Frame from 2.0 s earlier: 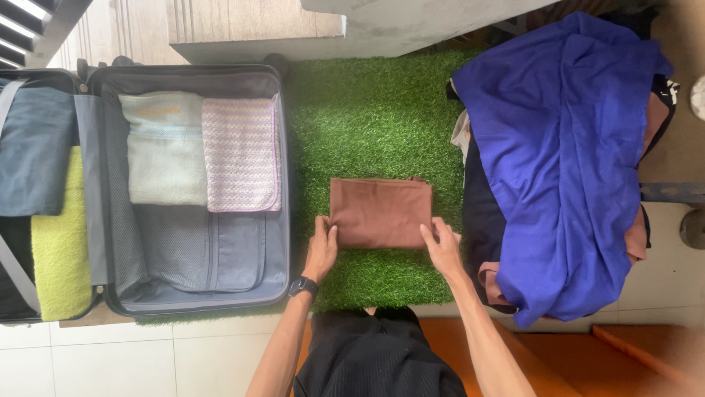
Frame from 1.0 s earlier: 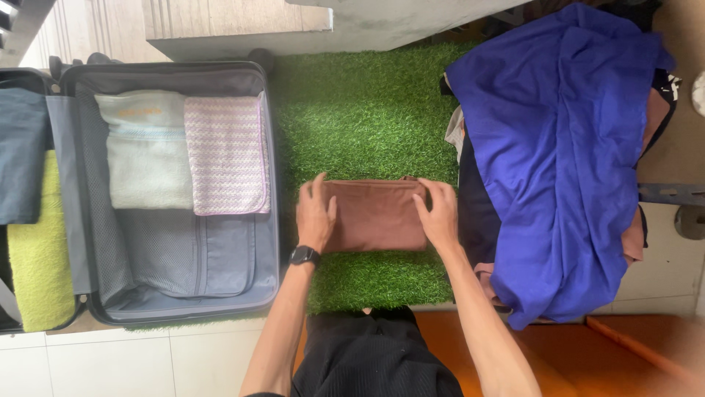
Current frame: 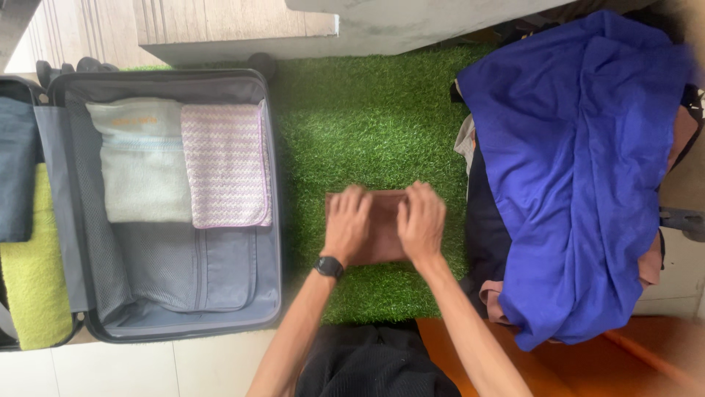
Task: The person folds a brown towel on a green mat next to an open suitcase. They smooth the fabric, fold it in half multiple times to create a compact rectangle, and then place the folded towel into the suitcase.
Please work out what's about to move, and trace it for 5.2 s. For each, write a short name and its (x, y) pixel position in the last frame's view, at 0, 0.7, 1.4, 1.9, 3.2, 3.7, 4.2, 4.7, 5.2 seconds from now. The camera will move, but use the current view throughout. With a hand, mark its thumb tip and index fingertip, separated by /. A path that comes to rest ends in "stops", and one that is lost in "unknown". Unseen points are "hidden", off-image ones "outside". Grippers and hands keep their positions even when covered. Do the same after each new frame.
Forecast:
folded brown towel: (381, 226) (381, 226) (382, 222) (401, 238) (394, 249) (395, 253) (397, 254) (390, 266) (353, 276)
left hand: (359, 211)/(366, 192) (356, 229)/(335, 203) (348, 266)/(341, 266) (355, 251)/(351, 242) (369, 211)/(357, 211) (363, 204)/(361, 210) (367, 214)/(355, 219) (367, 254)/(365, 242) (301, 270)/(310, 254)
right hand: (401, 204)/(411, 188) (413, 211)/(440, 185) (441, 237)/(451, 234) (421, 259)/(423, 256) (432, 207)/(433, 210) (430, 200)/(432, 213) (445, 211)/(435, 224) (418, 275)/(420, 259) (388, 288)/(391, 260)

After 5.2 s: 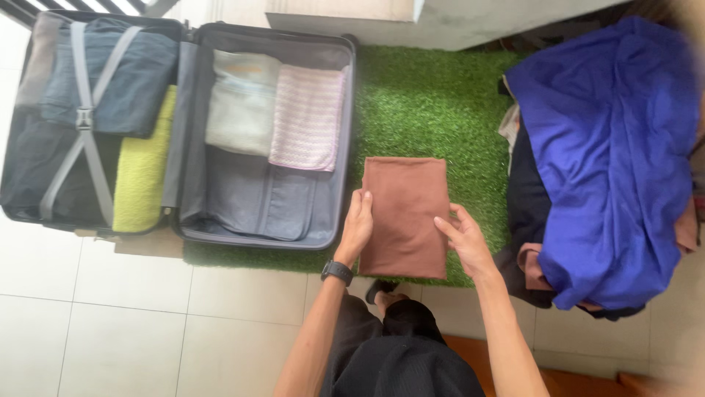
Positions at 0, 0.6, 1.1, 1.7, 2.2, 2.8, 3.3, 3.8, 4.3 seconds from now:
folded brown towel: (404, 217) (312, 138) (318, 128) (309, 123) stops
left hand: (367, 196)/(370, 194) (276, 118)/(272, 103) (295, 121)/(288, 112) (296, 109)/(296, 76) (307, 104)/(301, 79) (305, 113)/(304, 83) (286, 184)/(304, 147) (294, 176)/(301, 167) (297, 175)/(297, 174)
right hand: (437, 221)/(439, 206) (337, 140)/(344, 124) (326, 145)/(347, 126) (312, 124)/(324, 93) (311, 108)/(332, 82) (310, 120)/(331, 87) (303, 187)/(315, 152) (327, 174)/(321, 161) (328, 173)/(324, 165)

